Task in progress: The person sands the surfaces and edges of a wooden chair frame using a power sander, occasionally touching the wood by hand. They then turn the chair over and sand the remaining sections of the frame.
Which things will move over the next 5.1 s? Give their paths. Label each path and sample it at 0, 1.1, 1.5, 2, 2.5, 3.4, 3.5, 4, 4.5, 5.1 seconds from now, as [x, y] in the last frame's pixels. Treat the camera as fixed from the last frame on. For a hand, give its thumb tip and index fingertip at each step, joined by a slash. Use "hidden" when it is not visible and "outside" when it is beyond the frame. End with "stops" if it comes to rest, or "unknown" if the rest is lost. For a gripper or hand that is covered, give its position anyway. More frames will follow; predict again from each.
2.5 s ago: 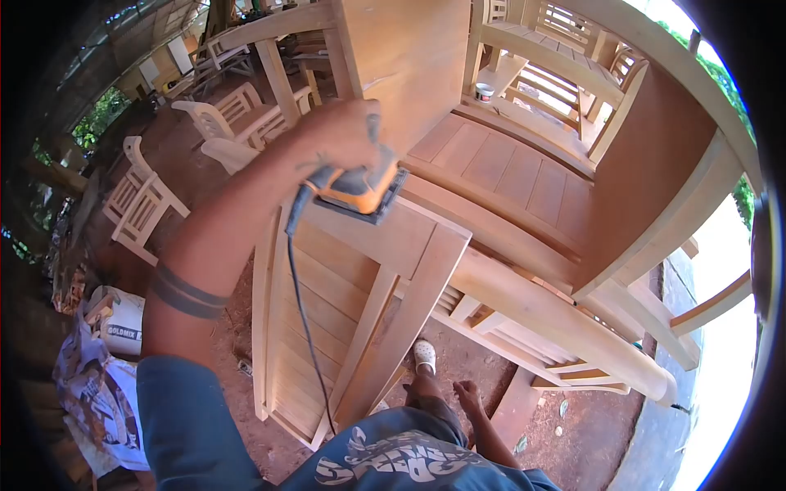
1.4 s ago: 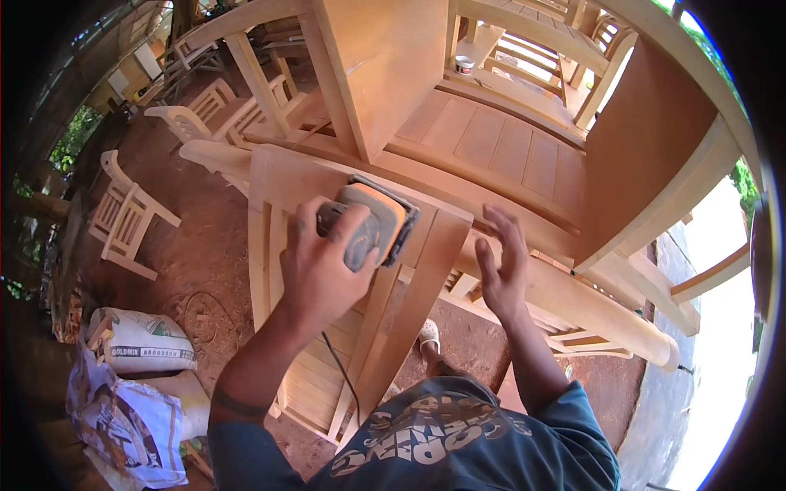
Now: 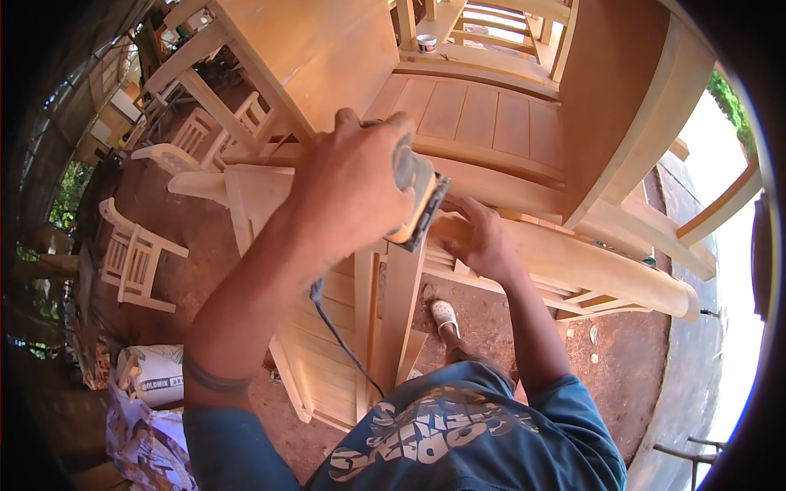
orange and grey power sander: [411, 196] [384, 201] [299, 239] [289, 263] [229, 197] [213, 210] [210, 190] [212, 197] [215, 197] [209, 186]
left hand: [395, 189]/[393, 140] [367, 212]/[361, 157] [295, 254]/[269, 221] [301, 284]/[276, 256] [225, 204]/[204, 183] [212, 220]/[195, 199] [208, 197]/[191, 175] [209, 206]/[194, 186] [211, 207]/[195, 185] [205, 194]/[187, 173]
right hand: [440, 241]/[442, 197] [461, 216]/[457, 193] [407, 200]/[405, 183] [374, 193]/[372, 181] [345, 193]/[347, 171] [348, 198]/[338, 167] [346, 199]/[334, 167] stops

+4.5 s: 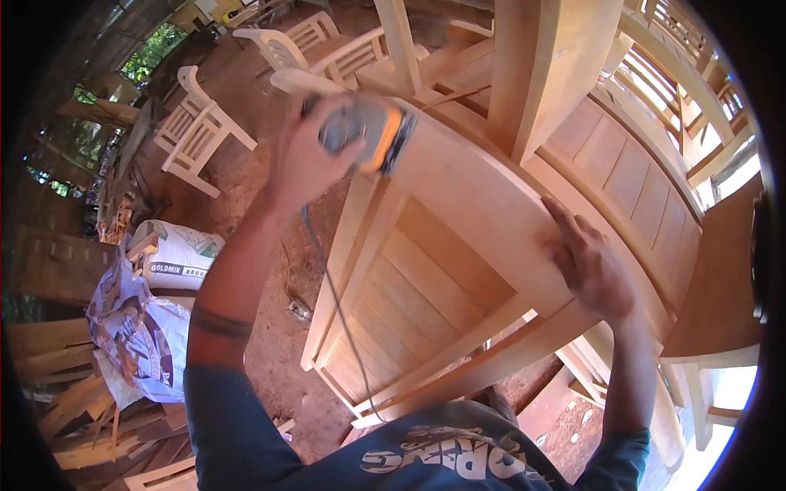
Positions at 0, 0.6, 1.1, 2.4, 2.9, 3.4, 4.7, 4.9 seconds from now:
orange and grey power sander: [368, 133] [364, 113] [330, 217] [316, 369] [244, 490] outside [174, 481] [193, 466]
left hand: [355, 143]/[346, 103] [351, 120]/[337, 79] [323, 221]/[305, 194] [309, 370]/[292, 363] outside outside [177, 488]/[163, 486] [197, 474]/[183, 468]
right hand: [550, 247]/[549, 196] [550, 248]/[550, 199] [549, 246]/[549, 198] [475, 332]/[465, 295] [421, 421]/[403, 402] [439, 422]/[423, 404] [419, 407]/[408, 396] [424, 396]/[425, 378]

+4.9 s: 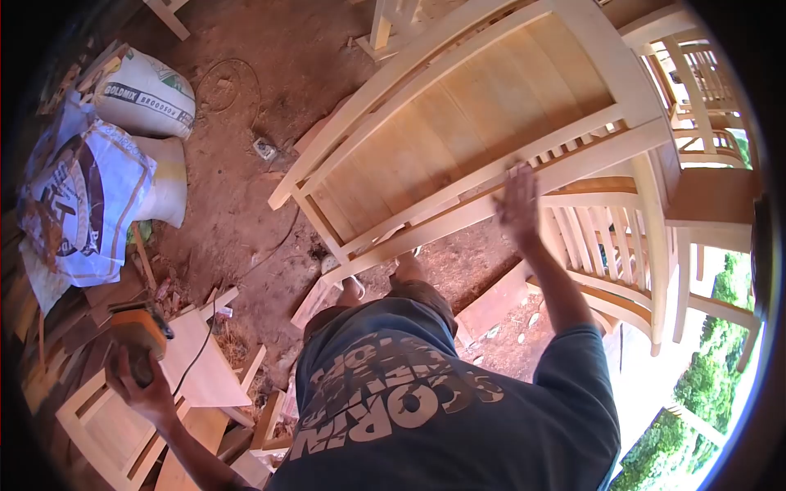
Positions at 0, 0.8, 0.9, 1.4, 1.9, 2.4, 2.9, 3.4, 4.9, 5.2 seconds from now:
orange and grey power sander: [136, 340] [201, 250] [230, 205] [450, 47] [510, 21] outside outside [537, 1] [472, 27] [519, 8]
left hand: [143, 356]/[121, 347] [187, 275]/[176, 241] [220, 230]/[211, 193] [431, 58]/[445, 25] [494, 28]/[511, 1] outside outside outside [464, 40]/[475, 15] [510, 10]/outside
right hand: [493, 197]/[506, 171] [410, 250]/[395, 229] [451, 237]/[448, 207] [639, 86]/[654, 94] stops

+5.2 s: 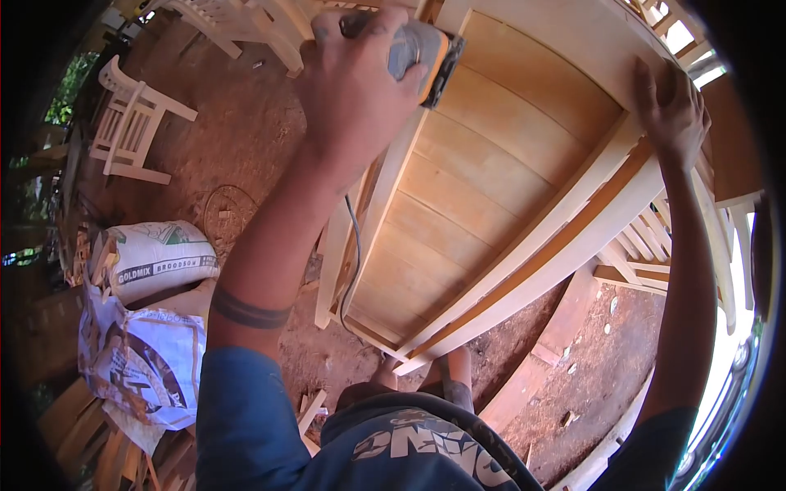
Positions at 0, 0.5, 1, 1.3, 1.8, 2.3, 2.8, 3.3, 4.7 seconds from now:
orange and grey power sander: [418, 60] [397, 110] [379, 165] [379, 159] [375, 154] [366, 209] [372, 180] [349, 279] [391, 114]
left hand: [410, 71]/[394, 22] [396, 129]/[388, 89] [378, 200]/[381, 171] [374, 192]/[375, 163] [379, 180]/[367, 144] [372, 241]/[363, 220] [373, 200]/[357, 164] [355, 293]/[329, 279] [391, 128]/[363, 91]

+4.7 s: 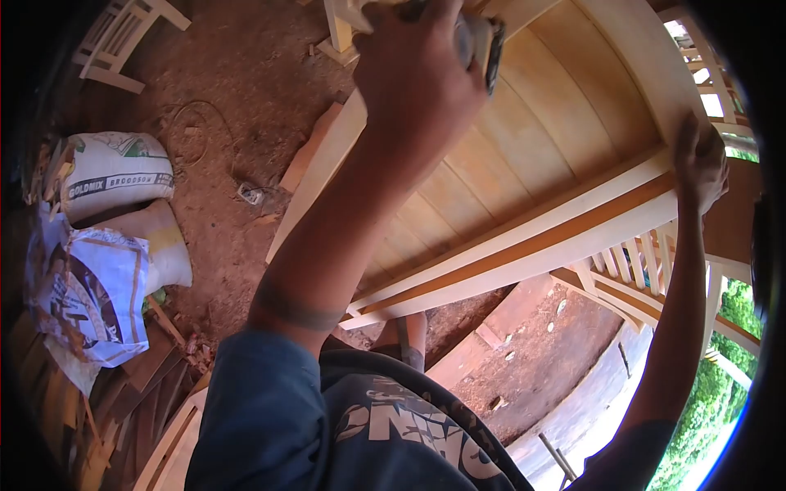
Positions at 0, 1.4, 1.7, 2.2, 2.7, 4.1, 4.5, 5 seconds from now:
orange and grey power sander: [470, 44] [362, 160] [315, 214] [297, 252] [327, 201] [293, 256] [326, 206] [300, 249]
left hand: [461, 58]/[451, 8] [371, 178]/[344, 148] [324, 225]/[294, 210] [297, 260]/[274, 254] [332, 210]/[301, 193] [287, 260]/[271, 256] [335, 211]/[308, 196] [297, 254]/[280, 252]
right hand: [688, 115]/[710, 123] [689, 117]/[712, 123] [675, 116]/[696, 94] [391, 153]/[363, 132] [412, 133]/[395, 99] [419, 129]/[398, 100] [420, 130]/[401, 101] [419, 130]/[397, 106]

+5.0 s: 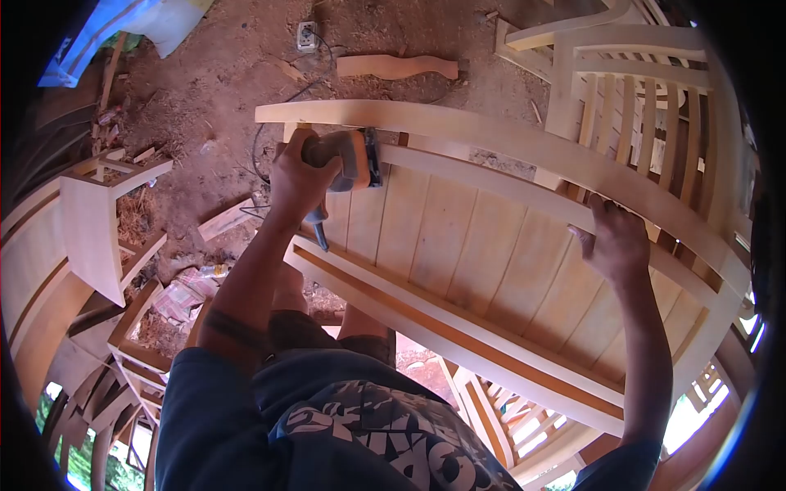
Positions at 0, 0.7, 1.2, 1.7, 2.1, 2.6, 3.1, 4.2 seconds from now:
orange and grey power sander: [346, 160] [351, 159] [320, 149] [505, 175] [328, 148] [277, 147] [301, 143] [278, 146]
left hand: [336, 161]/[321, 136] [342, 168]/[329, 137] [312, 153]/[298, 128] [520, 230]/[530, 178] [320, 152]/[305, 126] [269, 145]/[257, 128] [292, 146]/[281, 125] [271, 145]/[260, 127]
right hand: [577, 231]/[590, 198] [580, 234]/[594, 197] [581, 231]/[596, 198] [581, 231]/[596, 200] [584, 235]/[601, 204] [583, 231]/[602, 214] stops

